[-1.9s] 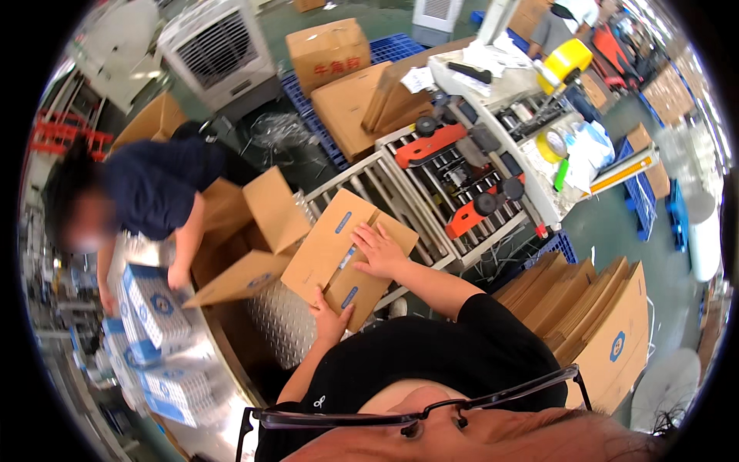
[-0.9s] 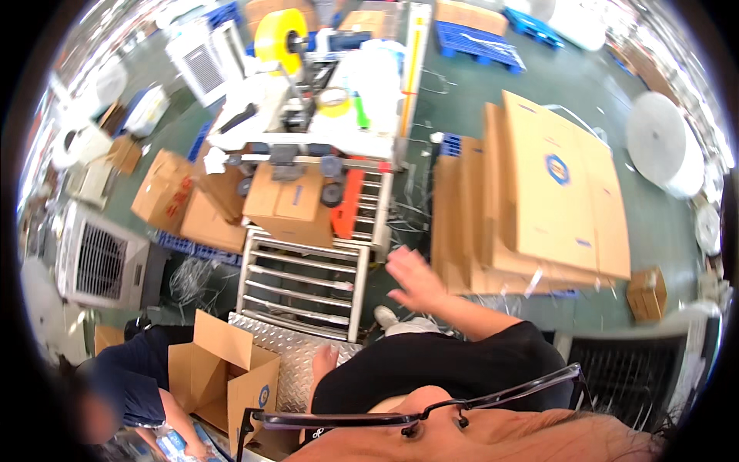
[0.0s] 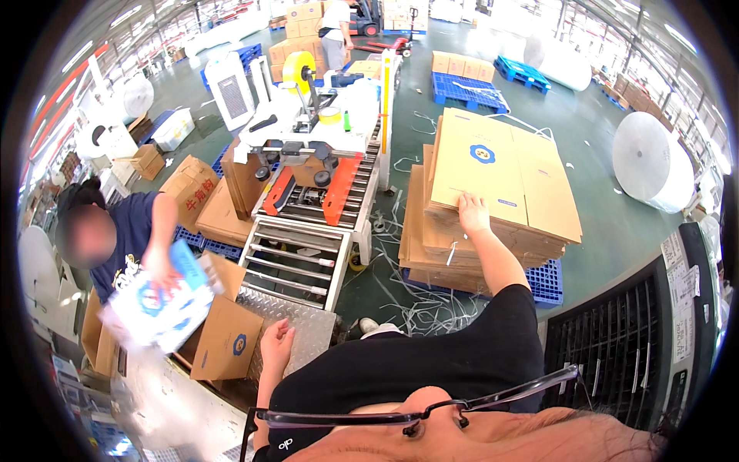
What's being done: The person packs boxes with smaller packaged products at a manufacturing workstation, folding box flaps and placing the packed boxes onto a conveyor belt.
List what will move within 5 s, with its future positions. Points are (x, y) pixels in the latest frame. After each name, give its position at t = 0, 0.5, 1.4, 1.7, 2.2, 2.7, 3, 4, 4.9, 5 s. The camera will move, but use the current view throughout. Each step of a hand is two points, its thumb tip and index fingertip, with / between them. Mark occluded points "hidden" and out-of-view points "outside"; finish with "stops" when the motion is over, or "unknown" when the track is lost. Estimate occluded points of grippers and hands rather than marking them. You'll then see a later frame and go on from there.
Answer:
brown cardboard box: (503, 173) (463, 191) (283, 325) (266, 312) (285, 313) (267, 344) (264, 327) (264, 345) stops
left hand: (293, 331)/(286, 321) (306, 312)/(290, 287) (223, 346)/(201, 374) (242, 357)/(211, 342) (287, 330)/(261, 316) (231, 404)/(230, 399) (257, 388)/(268, 391) outside outside outside
right hand: (462, 207)/(463, 196) (393, 220)/(395, 221) (287, 287)/(274, 287) (265, 241)/(247, 230) (298, 271)/(269, 256) (309, 284)/(302, 283) (287, 276)/(258, 280) (212, 458)/(196, 459) (199, 446)/(174, 430) outside/(198, 446)

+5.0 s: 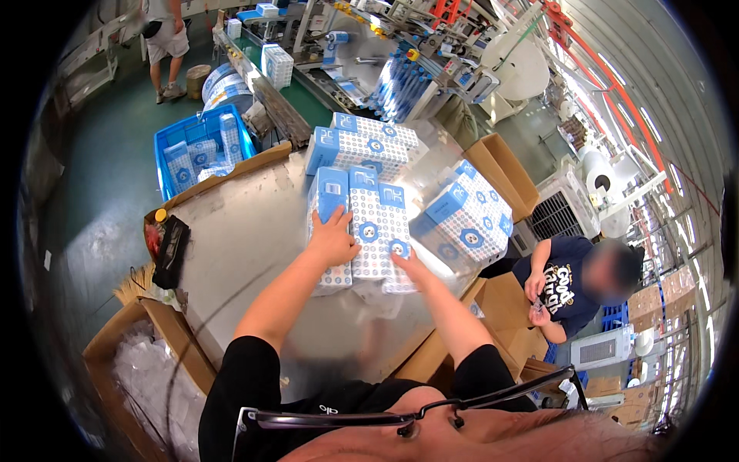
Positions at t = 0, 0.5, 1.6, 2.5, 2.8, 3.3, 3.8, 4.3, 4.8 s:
three blue-and-white tissue packs: (363, 229) (330, 358) (463, 394) (433, 382) (433, 382) (433, 382) (433, 382) (433, 382) hidden
small clear plastic piece: hidden hidden hidden hidden (179, 401) (175, 418) (435, 375) hidden hidden
three blue-and-white tissue packs: hidden hidden hidden (374, 187) (374, 187) (374, 187) (374, 187) (374, 187) (383, 206)
left hand: (360, 250)/(351, 245) (288, 356)/(285, 338) (388, 367)/(387, 354) (191, 397)/(165, 392) (185, 401)/(179, 395) (177, 415)/(166, 409) (425, 379)/(424, 364) (402, 283)/(402, 270) (399, 203)/(388, 185)
right hand: (391, 256)/(400, 246) (361, 362)/(354, 349) (470, 382)/(477, 367) (398, 374)/(412, 351) (477, 309)/(465, 296) (455, 360)/(456, 347) (452, 379)/(452, 362) (430, 392)/(435, 382) (438, 375)/(442, 368)

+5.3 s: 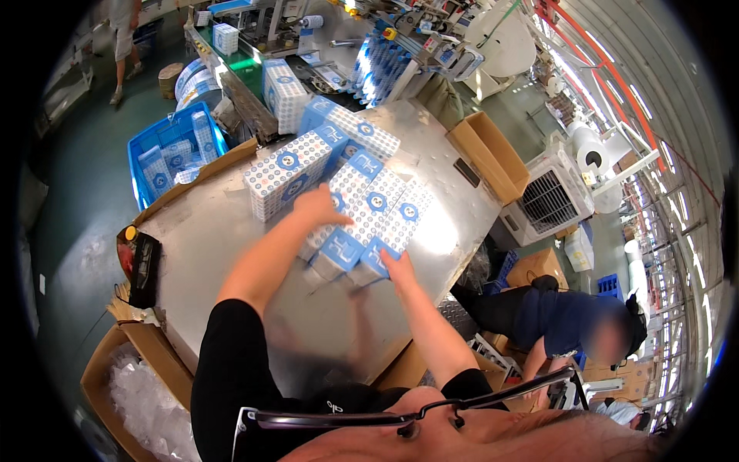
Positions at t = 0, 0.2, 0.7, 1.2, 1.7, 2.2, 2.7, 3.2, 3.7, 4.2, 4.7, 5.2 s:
brown cardboard box: (436, 370) (436, 370) (436, 370) (420, 385) (431, 374) (442, 380) (449, 388) (525, 401) (544, 411) (549, 434) (549, 434) hidden
brown cardboard box: hidden hidden hidden hidden hidden hidden outside outside outside outside outside (499, 438)
three blue-and-white tissue packs: (367, 219) (336, 287) (349, 326) (477, 393) (421, 377) (434, 370) hidden hidden hidden hidden hidden hidden
left hand: (348, 228)/(321, 194) (303, 288)/(284, 260) (302, 370)/(297, 330) (424, 436)/(416, 427) (389, 393)/(410, 353) (404, 400)/(428, 379) (402, 385)/(405, 362) (485, 400)/(490, 382) (513, 405)/(518, 390) (422, 404)/(424, 398) outside (465, 375)/(461, 348)
right hand: (382, 258)/(390, 249) (372, 325)/(374, 313) (389, 366)/(382, 337) (511, 410)/(511, 374) (442, 409)/(445, 370) (450, 378)/(451, 365) (439, 404)/(452, 385) (503, 403)/(516, 395) (515, 408)/(524, 407) outside outside (495, 458)/(495, 453)

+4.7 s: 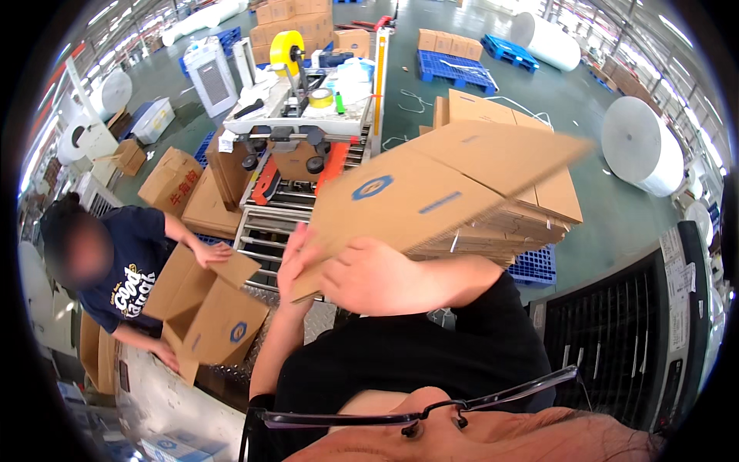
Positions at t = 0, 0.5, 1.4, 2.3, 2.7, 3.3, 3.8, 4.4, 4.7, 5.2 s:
brown cardboard box: (427, 196) (276, 342) (262, 349) (285, 287) (257, 330) (287, 331) (260, 380) (263, 383) (245, 390) (245, 390)
left hand: (325, 269)/(308, 247) (240, 395)/(225, 402) (245, 379)/(226, 402) (298, 321)/(267, 311) (249, 391)/(246, 394) (271, 381)/(271, 382) (251, 417)/(251, 409) (269, 425)/(274, 420) outside outside
right hand: (351, 280)/(338, 269) (321, 278)/(316, 276) (321, 300)/(282, 313) (292, 258)/(265, 243) (301, 278)/(300, 266) (304, 264)/(288, 251) (268, 318)/(243, 299) (311, 354)/(307, 355) (303, 353)/(300, 354) (299, 356)/(298, 352)

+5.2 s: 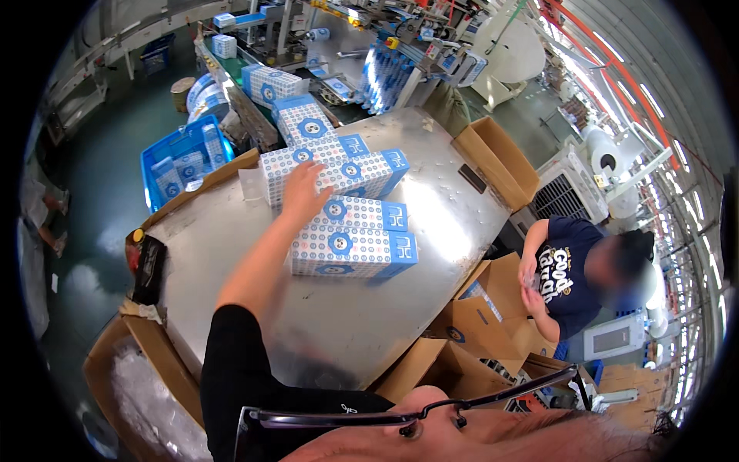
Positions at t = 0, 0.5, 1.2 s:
three blue-and-white tissue packs: (352, 219) (346, 245) (304, 367)
left hand: (327, 193)/(319, 170) (336, 222)/(331, 191) (261, 370)/(260, 345)
right hand: (426, 415)/(425, 412) (407, 340)/(406, 330) (347, 387)/(341, 358)

